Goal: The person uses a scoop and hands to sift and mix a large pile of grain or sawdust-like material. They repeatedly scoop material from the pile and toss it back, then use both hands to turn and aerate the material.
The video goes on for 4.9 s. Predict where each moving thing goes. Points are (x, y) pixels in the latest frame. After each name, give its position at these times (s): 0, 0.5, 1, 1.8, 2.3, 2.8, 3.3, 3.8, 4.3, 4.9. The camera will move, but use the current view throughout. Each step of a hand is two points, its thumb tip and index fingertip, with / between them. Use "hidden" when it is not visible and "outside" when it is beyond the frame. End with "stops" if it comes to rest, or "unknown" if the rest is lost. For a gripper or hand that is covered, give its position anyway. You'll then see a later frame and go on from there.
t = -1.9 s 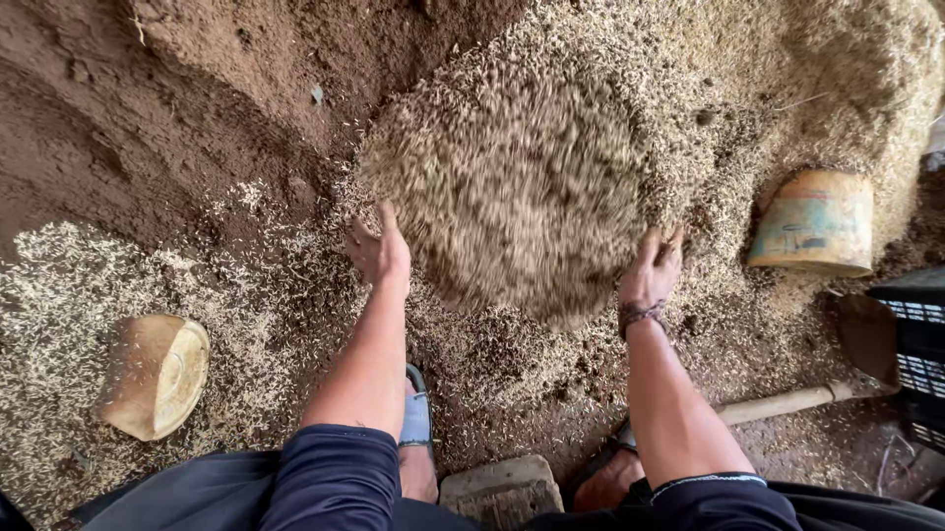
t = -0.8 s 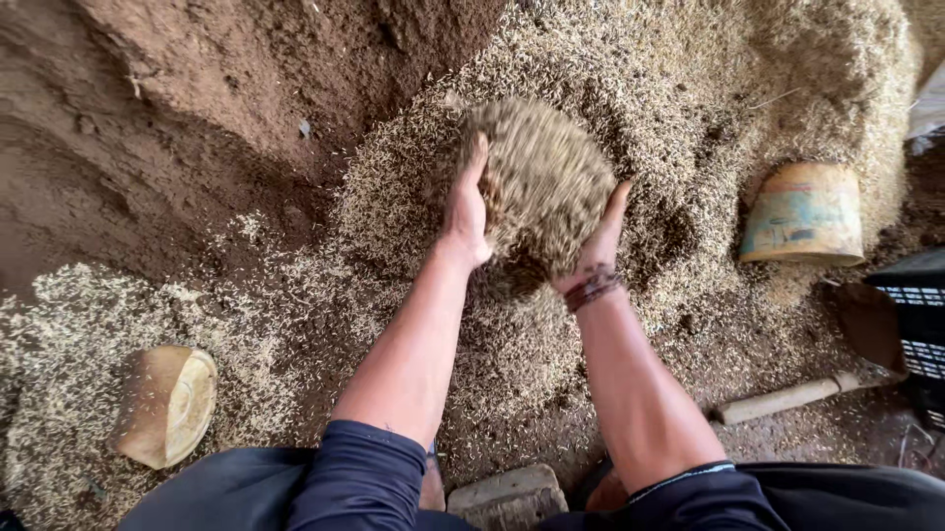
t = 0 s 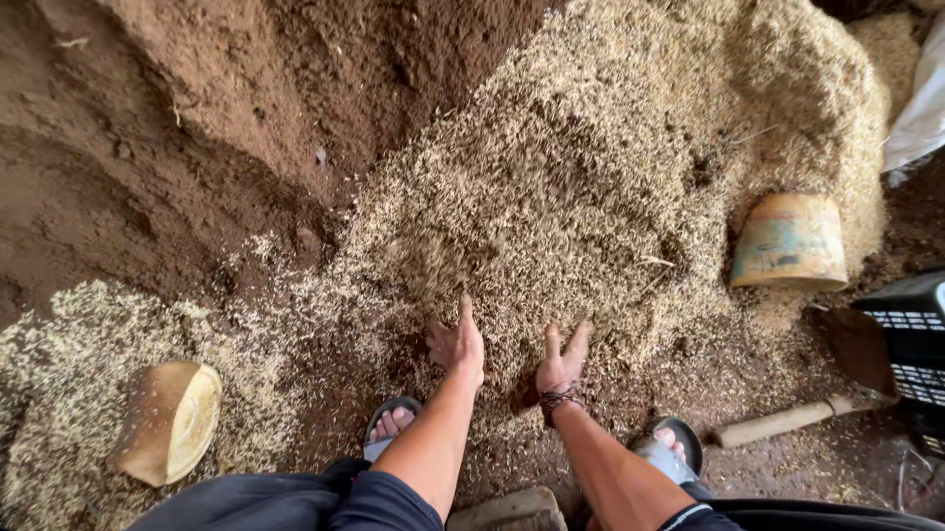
pile of rice husks mixed with soil: (532, 214) (518, 204) (520, 198) (515, 211) (530, 211) (514, 231) (497, 236) (489, 226) (492, 233) (508, 235)
left hand: (463, 292)/(424, 314) (466, 195)/(484, 206) (446, 292)/(436, 327) (508, 296)/(477, 316) (517, 240)/(506, 262) (494, 274)/(426, 232) (416, 319)/(378, 317) (406, 391)/(375, 350) (407, 311)/(407, 327) (391, 263)/(387, 278)
right hand: (554, 323)/(588, 318) (595, 168)/(574, 181) (597, 231)/(635, 234) (530, 305)/(555, 306) (560, 229)/(567, 223) (549, 321)/(567, 272) (565, 353)/(536, 350) (566, 242)/(574, 225) (520, 244)/(522, 261) (421, 440)/(398, 406)

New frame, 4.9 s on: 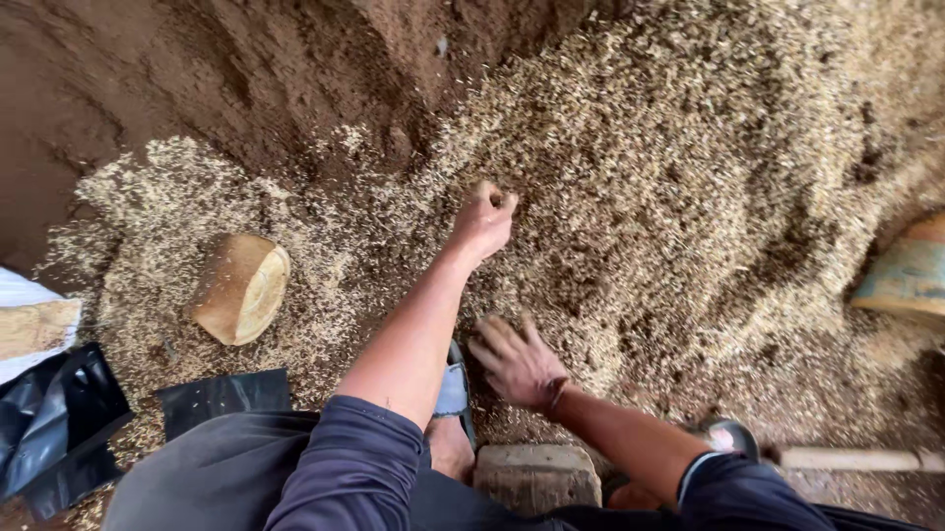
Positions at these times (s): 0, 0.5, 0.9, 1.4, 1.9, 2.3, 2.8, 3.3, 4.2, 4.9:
pile of rice husks mixed with soil: (642, 192) (658, 169) (637, 167) (645, 170) (640, 169) (635, 157) (634, 162) (624, 158) (636, 170) (637, 162)
left hand: (510, 189)/(498, 203) (428, 179)/(434, 217) (478, 231)/(465, 217) (517, 178)/(516, 214) (535, 191)/(542, 192) (509, 196)/(519, 210) (509, 205)/(511, 223) (479, 184)/(467, 191) (498, 247)/(486, 241) (464, 190)/(425, 157)
right hand: (489, 371)/(474, 332) (509, 247)/(511, 247) (549, 216)/(559, 185) (564, 237)/(567, 217) (598, 224)/(619, 188) (617, 225)/(653, 183) (562, 230)/(572, 177) (608, 219)/(678, 200) (540, 276)/(543, 274) (596, 218)/(613, 197)

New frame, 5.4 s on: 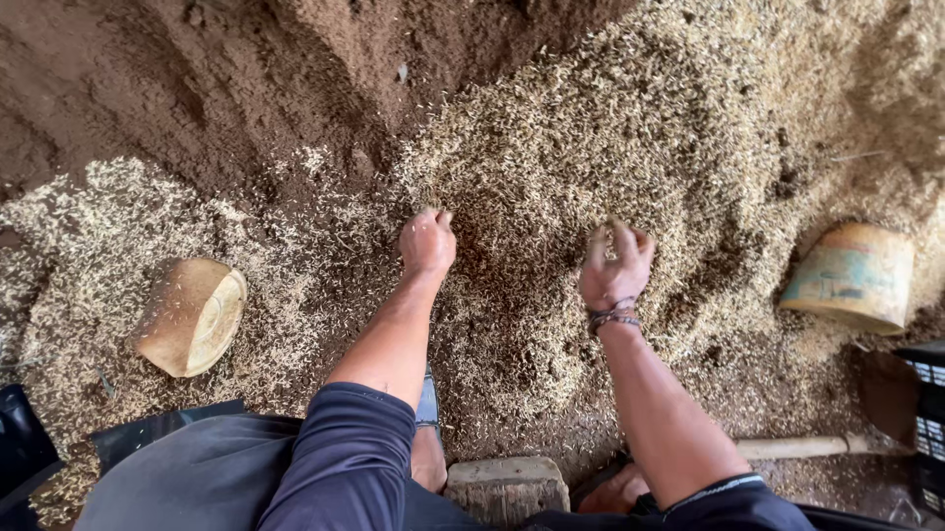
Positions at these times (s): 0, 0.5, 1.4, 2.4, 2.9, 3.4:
pile of rice husks mixed with soil: (576, 184) (594, 192) (574, 197) (589, 187) (601, 182) (585, 196)
left hand: (447, 211)/(443, 216) (582, 233)/(545, 228) (577, 311)/(563, 299) (581, 312)/(566, 300) (562, 313)/(546, 301) (565, 315)/(548, 305)
right hand: (600, 229)/(614, 220) (625, 281)/(660, 290) (575, 321)/(567, 333) (681, 317)/(679, 321) (571, 336)/(608, 313) (662, 263)/(636, 294)

